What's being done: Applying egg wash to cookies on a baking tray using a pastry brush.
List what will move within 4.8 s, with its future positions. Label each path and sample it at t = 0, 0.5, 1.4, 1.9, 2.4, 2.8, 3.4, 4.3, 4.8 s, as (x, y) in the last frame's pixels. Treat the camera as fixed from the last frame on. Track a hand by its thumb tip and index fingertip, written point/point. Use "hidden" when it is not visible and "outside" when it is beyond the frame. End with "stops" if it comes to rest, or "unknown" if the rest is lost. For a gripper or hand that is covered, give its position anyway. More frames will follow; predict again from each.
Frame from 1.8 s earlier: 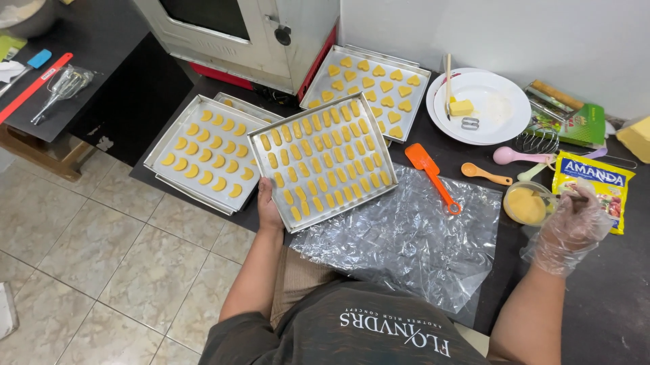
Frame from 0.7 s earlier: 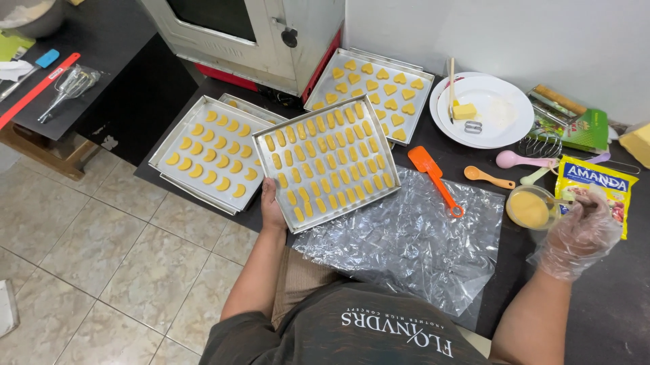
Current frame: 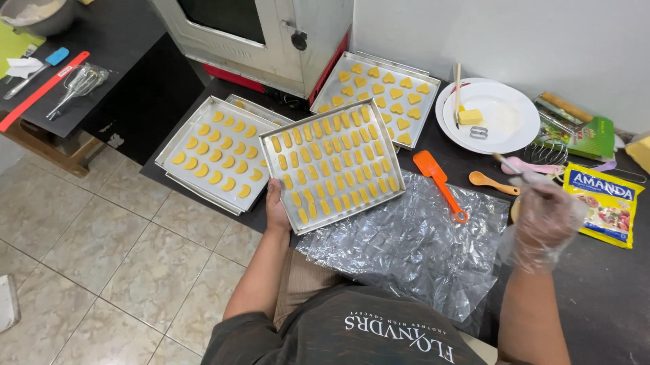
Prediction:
small thin pastry brush: (522, 174) (400, 173) (400, 182) (411, 152) (381, 122) (378, 123) (379, 132) (436, 137) (360, 132)
right hand: (522, 179)/(531, 180) (407, 185)/(405, 181) (404, 200)/(403, 193) (408, 157)/(409, 160) (386, 132)/(383, 135) (381, 128)/(379, 132) (384, 142)/(385, 146) (440, 137)/(446, 135) (366, 145)/(360, 142)

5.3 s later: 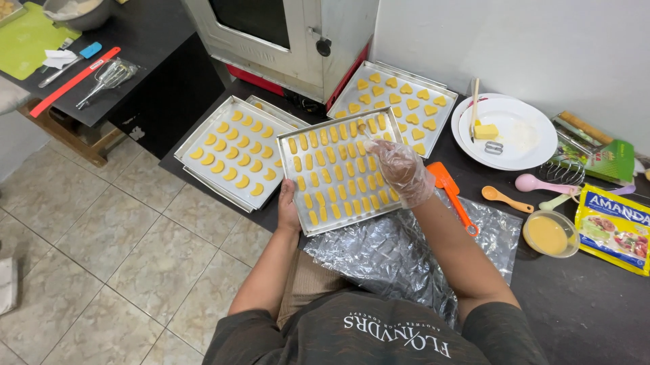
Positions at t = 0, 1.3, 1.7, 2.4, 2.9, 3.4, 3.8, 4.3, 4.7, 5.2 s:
metal tray of oblong cookies: (345, 171) (345, 171) (346, 172) (345, 171) (346, 170) (346, 169) (346, 169) (371, 154) (389, 133) (405, 111)
small thin pastry brush: (373, 140) (372, 146) (556, 161) (580, 244) (579, 247) stops
left hand: (290, 178)/(292, 162) (289, 179)/(293, 162) (290, 181)/(299, 169) (289, 179)/(298, 165) (291, 179)/(299, 169) (290, 179)/(299, 169) (286, 181)/(297, 165) (307, 171)/(321, 162) (334, 159)/(333, 147) (357, 143)/(358, 141)
right hand: (373, 151)/(372, 150) (380, 152)/(377, 151) (578, 166)/(597, 164) (608, 236)/(608, 231) (598, 239)/(616, 241) outside (503, 209)/(498, 203) (438, 169)/(436, 156) (447, 134)/(456, 119) (457, 102)/(455, 89)

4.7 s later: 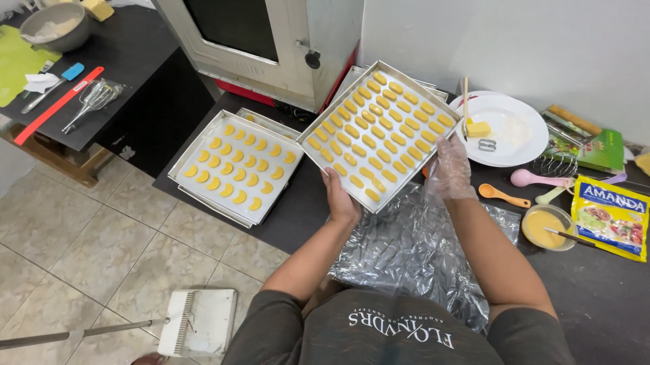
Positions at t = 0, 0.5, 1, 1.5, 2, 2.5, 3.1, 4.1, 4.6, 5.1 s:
metal tray of oblong cookies: (379, 135) (393, 112) (386, 110) stops
metal tray of crescent cookies: (240, 167) (240, 167) (240, 167) (240, 167) (240, 167) (240, 167) (241, 171) (241, 177) (336, 198) (389, 228)
left hand: (326, 165)/(324, 153) (348, 146)/(349, 144) (358, 143)/(353, 145) (362, 143)/(358, 147) (364, 141)/(359, 148) (287, 168)/(289, 168) (234, 216)/(212, 215) (246, 238)/(222, 230) (222, 247)/(249, 219) (297, 211)/(325, 214)
right hand: (436, 133)/(443, 117) (443, 100)/(440, 88) (436, 94)/(438, 94) (433, 90)/(435, 89) (434, 91)/(439, 97) (450, 98)/(451, 90) (310, 154)/(315, 150) (310, 184)/(312, 149) (414, 181)/(411, 159) (453, 185)/(447, 160)

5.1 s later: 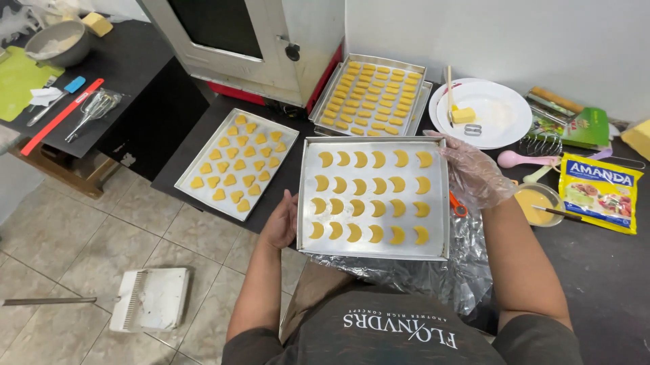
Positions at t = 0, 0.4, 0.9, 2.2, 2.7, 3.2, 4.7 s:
metal tray of crescent cookies: (373, 198) (369, 192) (347, 177) stops
small thin pastry brush: (557, 212) (557, 212) (557, 212) (548, 207) (550, 203) (556, 199) (593, 205)
left hand: (288, 190)/(315, 194) (307, 194)/(313, 186) (289, 191)/(301, 180) (291, 192)/(301, 178) stops
right hand: (429, 151)/(424, 130) (432, 143)/(429, 124) (638, 193)/outside (572, 202)/(579, 201) (559, 203)/(568, 201) (556, 190)/(560, 196) (601, 189)/(604, 204)

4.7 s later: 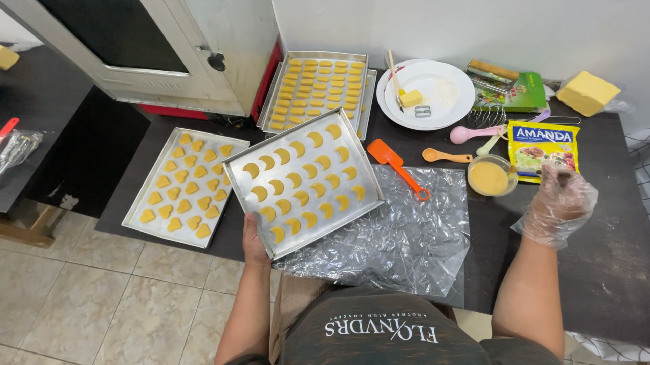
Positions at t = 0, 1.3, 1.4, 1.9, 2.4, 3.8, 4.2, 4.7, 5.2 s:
small thin pastry brush: (544, 172) (406, 149) (365, 159) (277, 177) (264, 171) (262, 176) (268, 183) (262, 174) (265, 175)
right hand: (549, 158)/(554, 170) (418, 155)/(418, 151) (361, 166)/(368, 166) (284, 180)/(288, 178) (266, 177)/(268, 179) (258, 179)/(267, 183) (266, 185)/(278, 188) (258, 179)/(267, 183) (268, 178)/(278, 182)

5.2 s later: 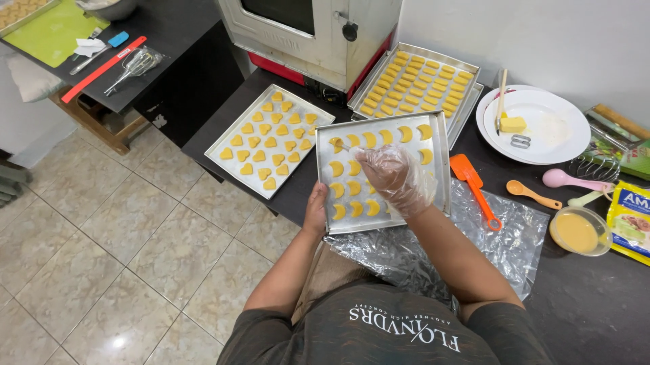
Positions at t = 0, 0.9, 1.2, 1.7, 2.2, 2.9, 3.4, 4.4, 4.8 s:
small thin pastry brush: (350, 150) (634, 173) (648, 218) (611, 227) (631, 228) (648, 226) (481, 159) (367, 145) (370, 148)
right hand: (360, 152)/(366, 160) outside outside (638, 213)/(630, 234) outside outside (483, 170)/(486, 166) (374, 151)/(371, 152) (381, 154)/(378, 156)

